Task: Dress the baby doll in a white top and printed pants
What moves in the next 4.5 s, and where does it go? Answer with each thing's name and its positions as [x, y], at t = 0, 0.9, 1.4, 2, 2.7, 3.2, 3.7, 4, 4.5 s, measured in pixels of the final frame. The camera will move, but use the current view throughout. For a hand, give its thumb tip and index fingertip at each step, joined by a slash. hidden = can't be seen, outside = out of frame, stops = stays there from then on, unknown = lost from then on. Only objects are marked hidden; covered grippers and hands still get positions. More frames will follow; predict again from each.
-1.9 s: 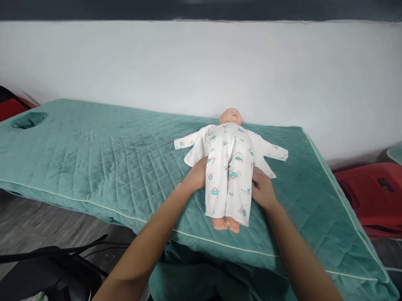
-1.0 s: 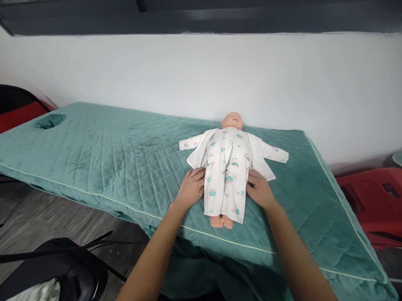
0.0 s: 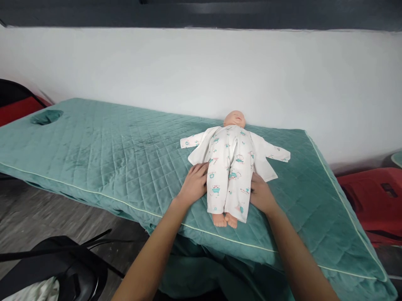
left hand: [209, 180]/[217, 172] [195, 160]/[191, 155] [182, 153]/[182, 153] [188, 156]/[186, 154] [227, 172]/[232, 170] [214, 134]/[216, 130] [227, 128]/[228, 130] [226, 123]/[227, 126] [231, 127]/[233, 128]
right hand: [241, 187]/[236, 187] [269, 171]/[266, 169] [277, 167]/[283, 171] [247, 170]/[243, 166] [239, 171]/[238, 171] [243, 129]/[245, 131] [237, 130]/[241, 132] [240, 130]/[241, 132] [238, 125]/[235, 127]

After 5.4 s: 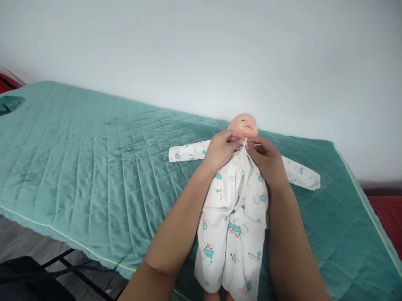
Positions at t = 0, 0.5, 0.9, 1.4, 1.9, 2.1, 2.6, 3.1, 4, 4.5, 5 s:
right hand: [247, 147]/[246, 142] [245, 148]/[247, 145] [245, 149]/[246, 144] [250, 146]/[251, 148] [250, 149]/[249, 152] [250, 149]/[248, 151] [249, 148]/[249, 150] [245, 148]/[248, 146] [252, 144]/[250, 144] [255, 144]/[251, 142] [257, 144]/[251, 143]

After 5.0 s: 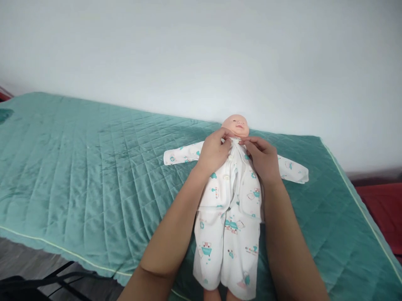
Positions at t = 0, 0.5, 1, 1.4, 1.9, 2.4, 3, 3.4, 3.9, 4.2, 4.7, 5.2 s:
left hand: [228, 141]/[235, 139] [234, 162]/[232, 160] [238, 161]/[235, 163] [237, 160]/[234, 161] [238, 159]/[234, 160] [237, 162]/[233, 163] [237, 160]/[235, 158] [234, 161]/[233, 157] [232, 161]/[230, 163] [234, 182]/[229, 181] [234, 184]/[230, 183] [234, 185]/[232, 180]
right hand: [247, 143]/[242, 142] [238, 169]/[244, 165] [244, 165]/[244, 165] [247, 163]/[245, 163] [241, 164]/[238, 161] [236, 170]/[237, 161] [231, 173]/[235, 158] [230, 173]/[235, 156] [232, 174]/[238, 158] [235, 184]/[247, 192] [236, 174]/[248, 191] [233, 177]/[237, 193]

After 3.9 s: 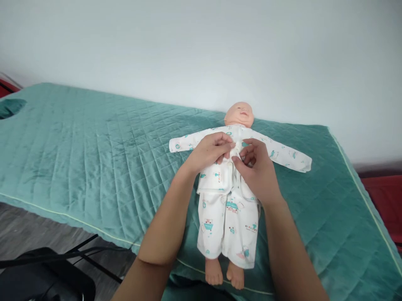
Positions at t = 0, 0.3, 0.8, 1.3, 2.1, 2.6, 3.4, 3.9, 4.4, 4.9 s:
left hand: [236, 146]/[233, 148] [238, 165]/[232, 166] [237, 167]/[233, 167] [237, 167]/[235, 164] [237, 170]/[232, 166] [238, 173]/[232, 166] [236, 166]/[233, 164] [230, 169]/[233, 165] [231, 161]/[226, 169] [225, 139]/[231, 135]
right hand: [235, 159]/[242, 144] [238, 168]/[249, 175] [240, 157]/[250, 174] [236, 159]/[240, 176] [240, 155]/[240, 169] [240, 155]/[239, 168] [235, 162]/[238, 169] [233, 168]/[237, 167] [255, 157]/[257, 157] [252, 153]/[249, 145]

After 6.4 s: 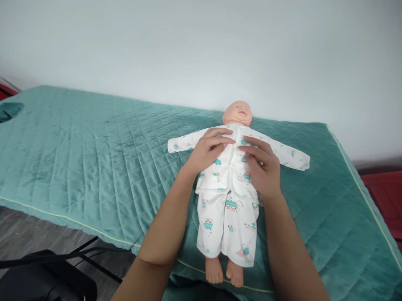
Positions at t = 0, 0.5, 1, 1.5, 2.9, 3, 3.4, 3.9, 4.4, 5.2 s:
white printed baby pants: [228, 221] [228, 221] [228, 221] [228, 221] [228, 215] [228, 215] [227, 217] [228, 219] [229, 212] [230, 220]
left hand: [227, 144]/[237, 144] [196, 147]/[194, 134] [171, 151]/[174, 138] [168, 148]/[170, 138] [196, 234]/[204, 215] [201, 255]/[208, 235] [198, 256]/[205, 249] [192, 270]/[198, 256] [226, 262]/[234, 253] [226, 282]/[232, 283]
right hand: [249, 154]/[239, 149] [261, 155]/[263, 141] [287, 169]/[297, 158] [290, 171]/[300, 161] [227, 257]/[223, 253] [226, 254]/[221, 250] [226, 257]/[218, 255] [235, 290]/[228, 280] [248, 266]/[247, 257] [258, 289]/[253, 288]

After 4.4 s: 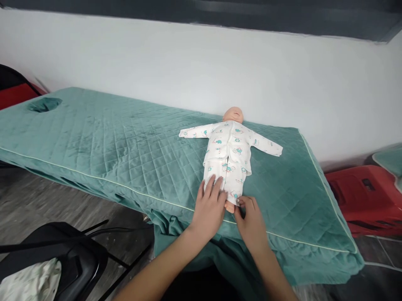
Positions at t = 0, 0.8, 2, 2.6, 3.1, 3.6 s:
left hand: [222, 202]/[227, 197] [222, 206]/[225, 206] [217, 130]/[219, 130] [190, 126]/[194, 126] [183, 127]/[184, 126] [182, 129]/[178, 125]
right hand: [236, 206]/[235, 201] [241, 212]/[239, 212] unknown

